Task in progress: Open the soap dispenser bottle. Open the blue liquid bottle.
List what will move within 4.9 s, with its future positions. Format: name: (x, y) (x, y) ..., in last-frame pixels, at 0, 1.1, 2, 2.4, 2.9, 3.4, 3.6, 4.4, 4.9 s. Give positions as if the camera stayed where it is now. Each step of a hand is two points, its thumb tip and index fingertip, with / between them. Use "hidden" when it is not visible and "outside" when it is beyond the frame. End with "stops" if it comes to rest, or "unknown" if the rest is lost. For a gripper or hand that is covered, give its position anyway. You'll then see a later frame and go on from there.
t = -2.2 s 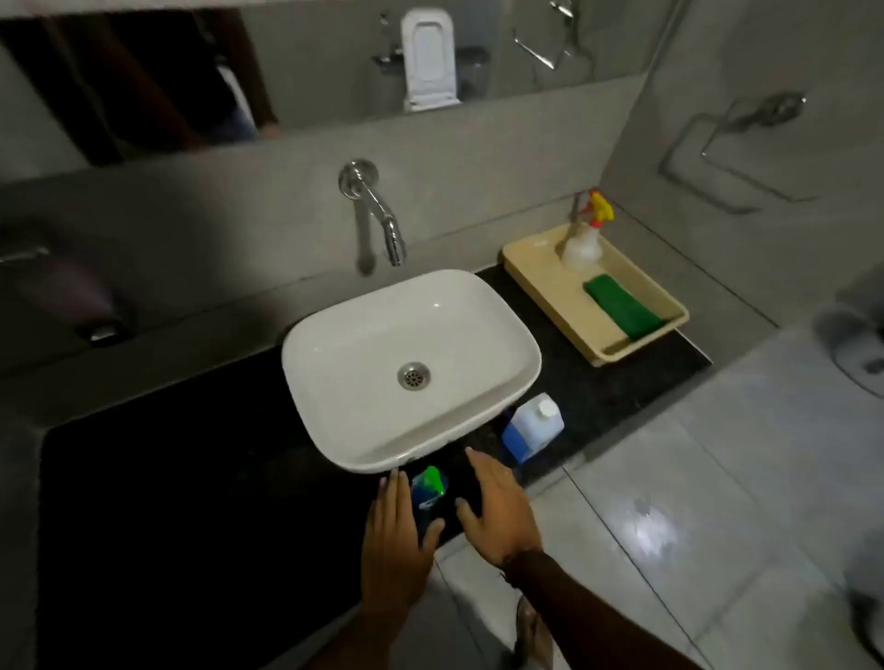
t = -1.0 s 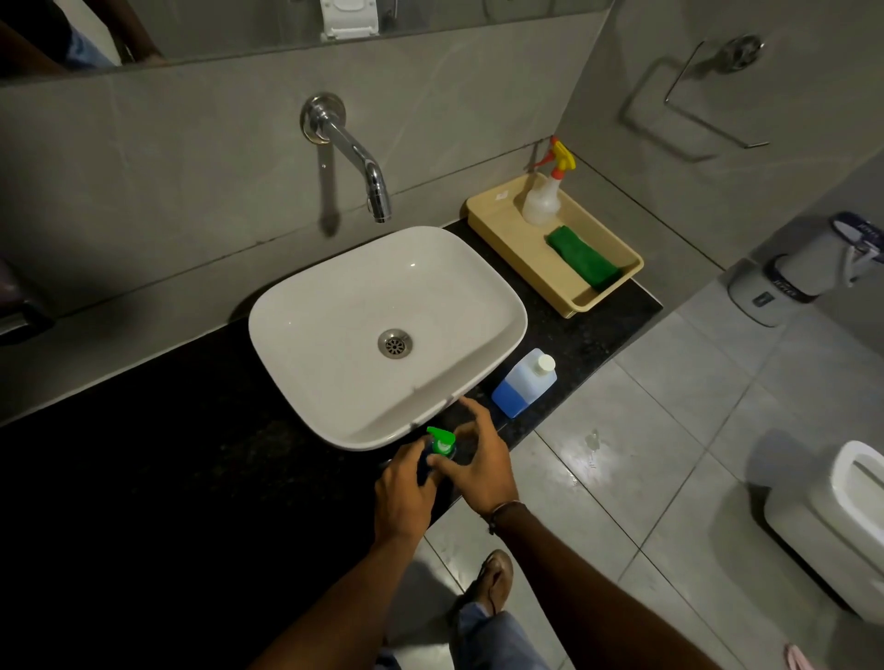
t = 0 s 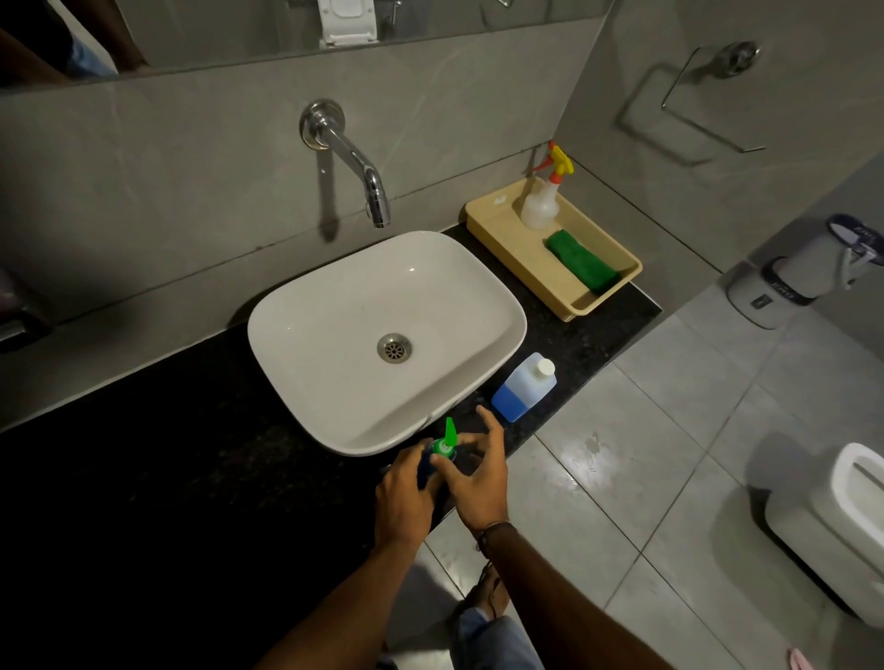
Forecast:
green pump cap with tube: (447, 439) (479, 416) (452, 426) stops
left hand: (439, 476)/(428, 440) (452, 478)/(433, 451) (445, 502)/(408, 458) (542, 505)/(516, 467) (555, 402)/(527, 367) (552, 397)/(526, 363) stops
right hand: (438, 461)/(479, 407) (477, 430)/(485, 418) (455, 435)/(469, 417) (531, 438)/(540, 427) (549, 361)/(550, 355) (536, 370)/(557, 364) (540, 380)/(542, 360) (533, 371)/(541, 358) (536, 375)/(533, 346)

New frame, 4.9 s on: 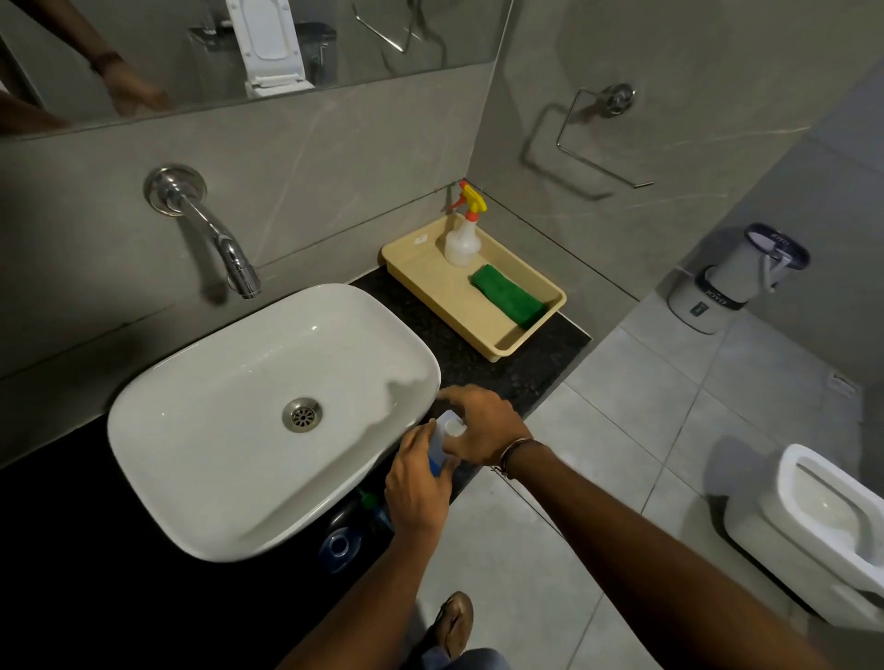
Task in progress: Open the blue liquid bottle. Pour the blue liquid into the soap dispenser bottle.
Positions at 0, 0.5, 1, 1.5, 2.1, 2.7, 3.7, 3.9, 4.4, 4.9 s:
clear soap dispenser bottle with green label: (340, 548) (340, 548) (340, 548) (340, 548) (340, 554) (315, 549) outside outside hidden hidden
translucent rectangular bottle of blue liquid: (443, 443) (447, 445) (446, 445) (446, 443) (442, 445) (447, 434) outside outside hidden hidden
small white screw cap: (454, 426) (480, 399) (467, 417) stops
left hand: (459, 462)/(432, 427) (458, 459)/(433, 426) (458, 460)/(434, 423) (460, 480)/(428, 437) (360, 590)/(322, 542) (346, 561)/(308, 530) unknown
right hand: (440, 442)/(438, 407) (479, 412)/(468, 393) (468, 415)/(462, 409) (473, 467)/(482, 407) (414, 474)/(456, 422) (421, 452)/(459, 396) unknown

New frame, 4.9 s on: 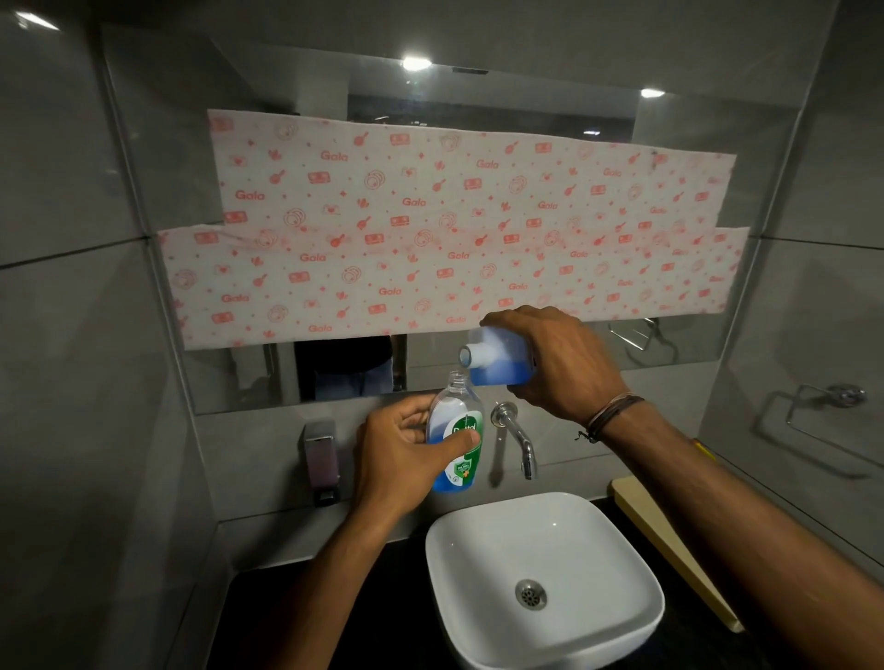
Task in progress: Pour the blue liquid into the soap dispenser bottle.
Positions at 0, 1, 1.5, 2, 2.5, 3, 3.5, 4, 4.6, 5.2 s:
right hand: (506, 377)/(488, 320) (509, 371)/(487, 314) (510, 368)/(488, 314) (511, 367)/(488, 310) (514, 364)/(489, 309) stops

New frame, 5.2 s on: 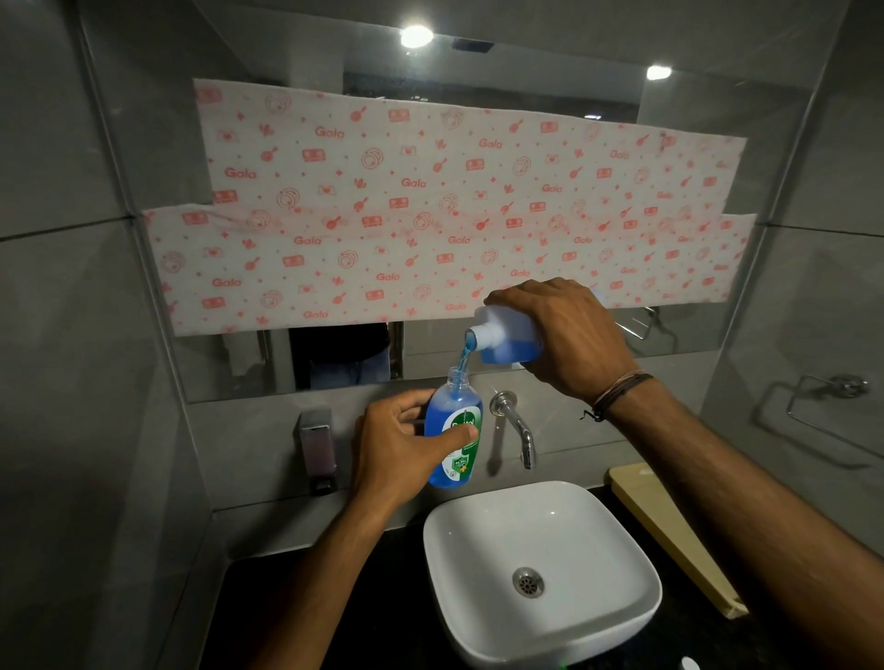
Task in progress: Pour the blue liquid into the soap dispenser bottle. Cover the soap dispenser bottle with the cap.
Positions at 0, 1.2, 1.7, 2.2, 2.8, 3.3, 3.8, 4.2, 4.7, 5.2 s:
clear soap dispenser bottle with green label: (453, 431) (548, 570) (606, 615) (582, 621) (548, 639) (550, 597) (545, 551) (537, 547) (537, 543) (540, 554)
green pump cap with tube: hidden outside outside outside outside (628, 547) (608, 442) (555, 500) (554, 504) (556, 511)
translucent rectangular bottle of blue liquid: (508, 336) (639, 629) (658, 651) (650, 647) (635, 665) stops
left hand: (468, 431)/(447, 399) (568, 601)/(550, 546) (626, 636)/(603, 592) (601, 644)/(578, 600) (565, 657)/(545, 618) (569, 621)/(551, 578) (565, 568)/(546, 530) (559, 563)/(543, 530) (557, 565)/(542, 523) (562, 572)/(545, 535)
right hand: (523, 351)/(493, 297) (616, 636)/(660, 598) outside/(669, 641) outside/(670, 653) outside/(580, 669) (612, 554)/(621, 546) (595, 452)/(599, 436) (543, 512)/(549, 494) (536, 528)/(569, 485) (551, 524)/(562, 500)

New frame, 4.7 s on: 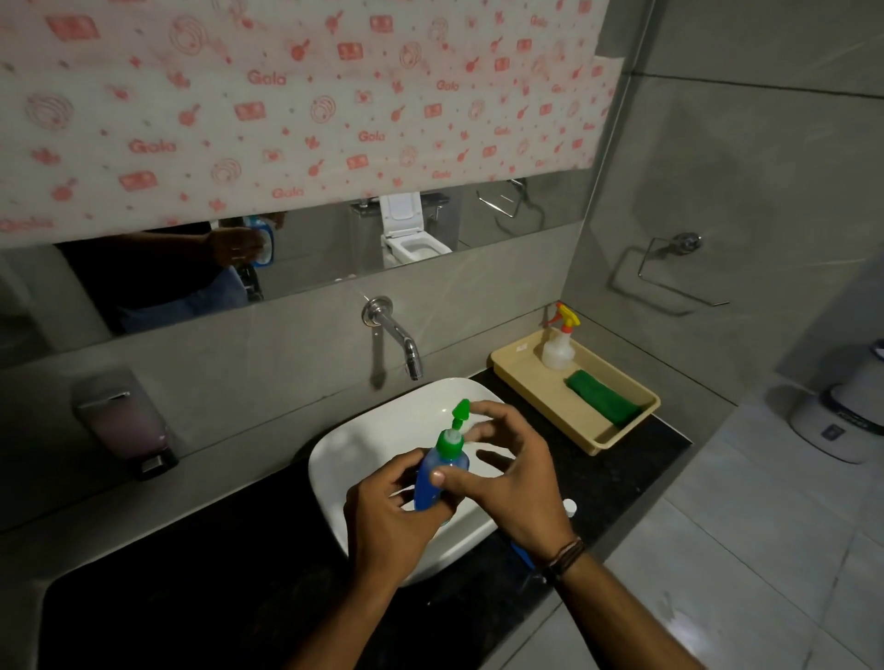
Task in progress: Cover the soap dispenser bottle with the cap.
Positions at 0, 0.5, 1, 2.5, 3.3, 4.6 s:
clear soap dispenser bottle with green label: (438, 479) (442, 486) (451, 486) (452, 487) (453, 489) (293, 599)
green pump cap with tube: (453, 434) (455, 438) (462, 440) (466, 443) (463, 445) (300, 581)
left hand: (464, 498)/(441, 454) (469, 502)/(445, 462) (473, 508)/(453, 464) (476, 503)/(456, 463) (473, 499)/(454, 462) (316, 604)/(299, 583)
right hand: (436, 470)/(467, 408) (451, 456)/(460, 424) (442, 477)/(467, 414) (447, 463)/(466, 409) (468, 447)/(459, 401) (310, 599)/(306, 574)

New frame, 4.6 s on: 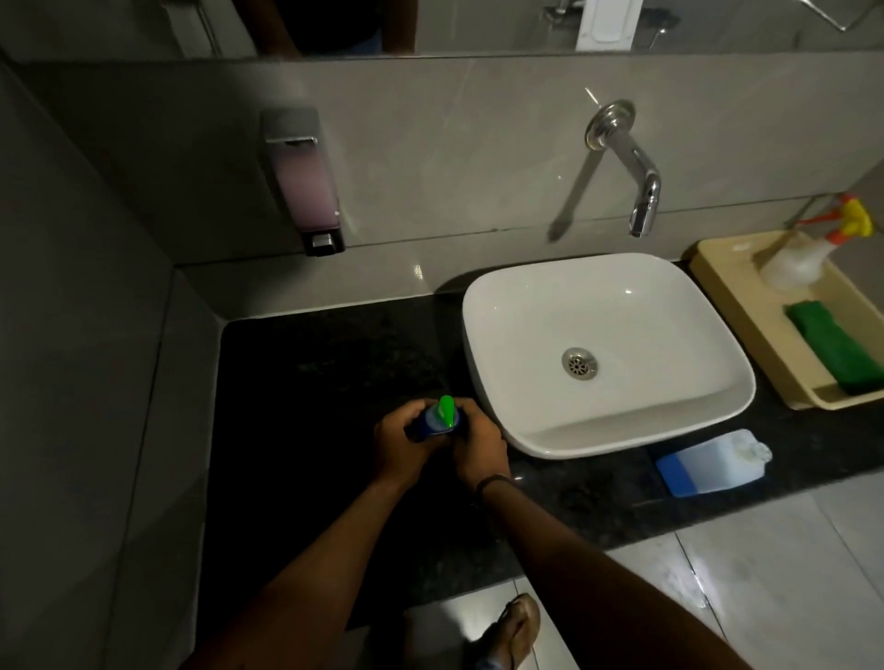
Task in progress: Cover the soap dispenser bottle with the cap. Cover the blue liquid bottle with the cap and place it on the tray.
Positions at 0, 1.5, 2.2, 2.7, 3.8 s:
clear soap dispenser bottle with green label: (434, 424) (463, 415) stops
translucent rectangular bottle of blue liquid: (711, 466) (745, 462) stops
small white screw cap: (762, 452) (771, 450) (814, 443) (784, 450) (778, 448)
left hand: (450, 436)/(436, 411) (765, 490)/(746, 431) (756, 495)/(731, 438) (768, 491)/(741, 433) (760, 492)/(740, 433)
right hand: (447, 431)/(445, 406) (760, 454)/(760, 434) (794, 452)/(784, 429) (764, 452)/(756, 433) (751, 453)/(755, 434)

